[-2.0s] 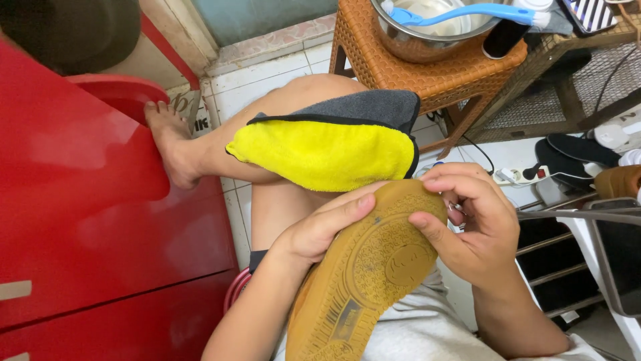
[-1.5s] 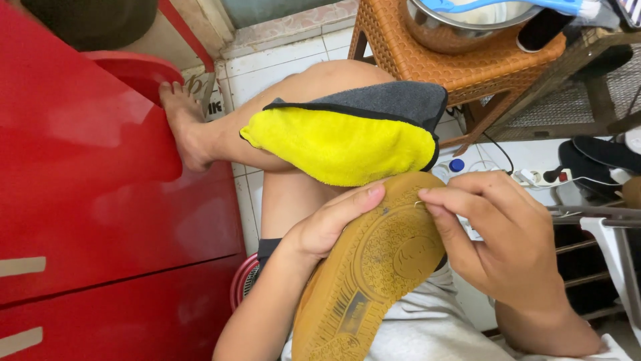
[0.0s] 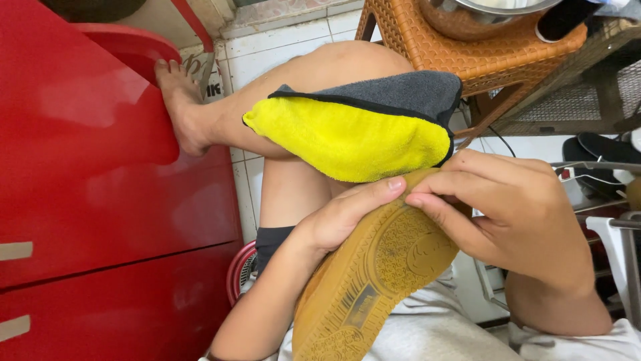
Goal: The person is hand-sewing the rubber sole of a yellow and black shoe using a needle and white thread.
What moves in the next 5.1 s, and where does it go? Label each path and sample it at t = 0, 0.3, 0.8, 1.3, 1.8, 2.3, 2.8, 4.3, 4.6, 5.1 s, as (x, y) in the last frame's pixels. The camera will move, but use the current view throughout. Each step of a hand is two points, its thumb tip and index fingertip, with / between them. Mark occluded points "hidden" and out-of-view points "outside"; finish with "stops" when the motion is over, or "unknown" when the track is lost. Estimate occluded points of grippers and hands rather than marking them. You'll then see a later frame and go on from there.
right hand: (414, 196)/(412, 191) (423, 194)/(430, 192) (416, 196)/(427, 194) stops

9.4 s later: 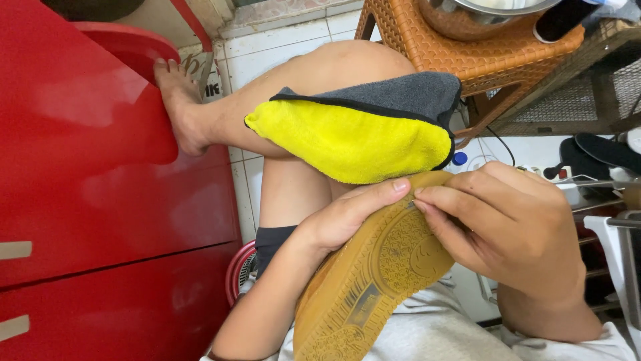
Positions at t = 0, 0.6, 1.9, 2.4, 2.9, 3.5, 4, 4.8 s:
thin metal hooked needle tool: (413, 199) hidden hidden hidden hidden (444, 210) (442, 203) (415, 203)
right hand: (423, 199)/(429, 196) (421, 204)/(428, 194) (425, 198)/(427, 193) (420, 198)/(424, 185) (414, 199)/(427, 192) (425, 217)/(437, 215) (455, 208)/(449, 198) (433, 207)/(426, 200)

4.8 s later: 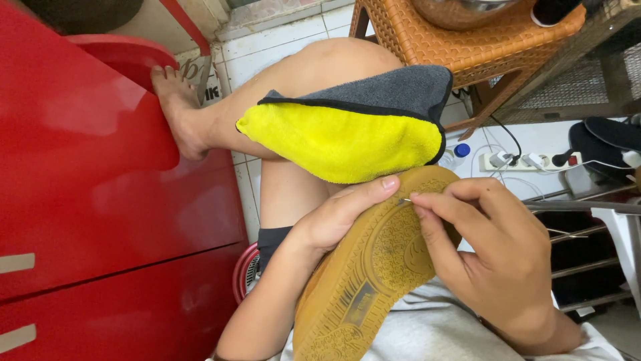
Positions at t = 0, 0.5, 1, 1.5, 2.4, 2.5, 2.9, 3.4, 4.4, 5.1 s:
thin metal hooked needle tool: (409, 200) (407, 199) (407, 203) (409, 201) (414, 198) (412, 198) (409, 202) (407, 202) hidden (459, 201)
right hand: (427, 203)/(419, 196) (426, 202)/(418, 194) (421, 207)/(420, 199) (414, 197)/(424, 204) (428, 198)/(420, 199) (426, 199)/(421, 198) (426, 202)/(419, 200) (426, 199)/(419, 203) (412, 200)/(425, 198) (488, 208)/(485, 194)

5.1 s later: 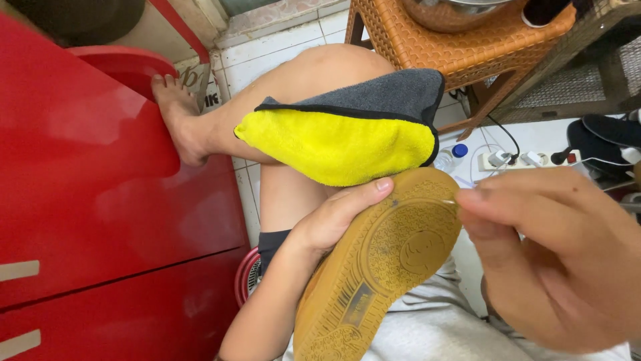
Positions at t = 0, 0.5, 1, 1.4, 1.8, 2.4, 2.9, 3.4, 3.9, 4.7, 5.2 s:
thin metal hooked needle tool: (451, 203) (416, 190) (402, 206) (403, 207) (403, 207) (403, 207) (404, 205) (411, 197) (405, 206) stops
right hand: (479, 208)/(475, 195) (437, 200)/(429, 188) (440, 215)/(428, 201) (440, 214)/(424, 202) (441, 212)/(426, 202) (448, 206)/(425, 202) (448, 209)/(427, 199) (459, 197)/(431, 191) (453, 206)/(427, 199) (449, 201)/(426, 197) (453, 205)/(425, 203)

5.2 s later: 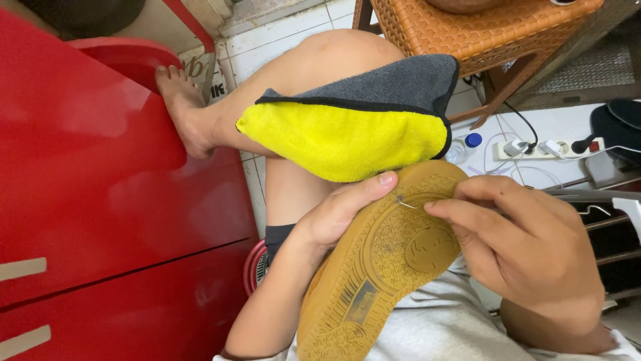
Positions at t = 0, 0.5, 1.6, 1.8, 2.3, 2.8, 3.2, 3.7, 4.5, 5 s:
right hand: (466, 208)/(435, 205) (472, 205)/(436, 203) (459, 206)/(444, 199) (458, 211)/(444, 202) (450, 208)/(436, 200) (448, 201)/(435, 198) (457, 205)/(440, 201) (453, 206)/(436, 200) (455, 204)/(437, 201) (456, 209)/(436, 205)

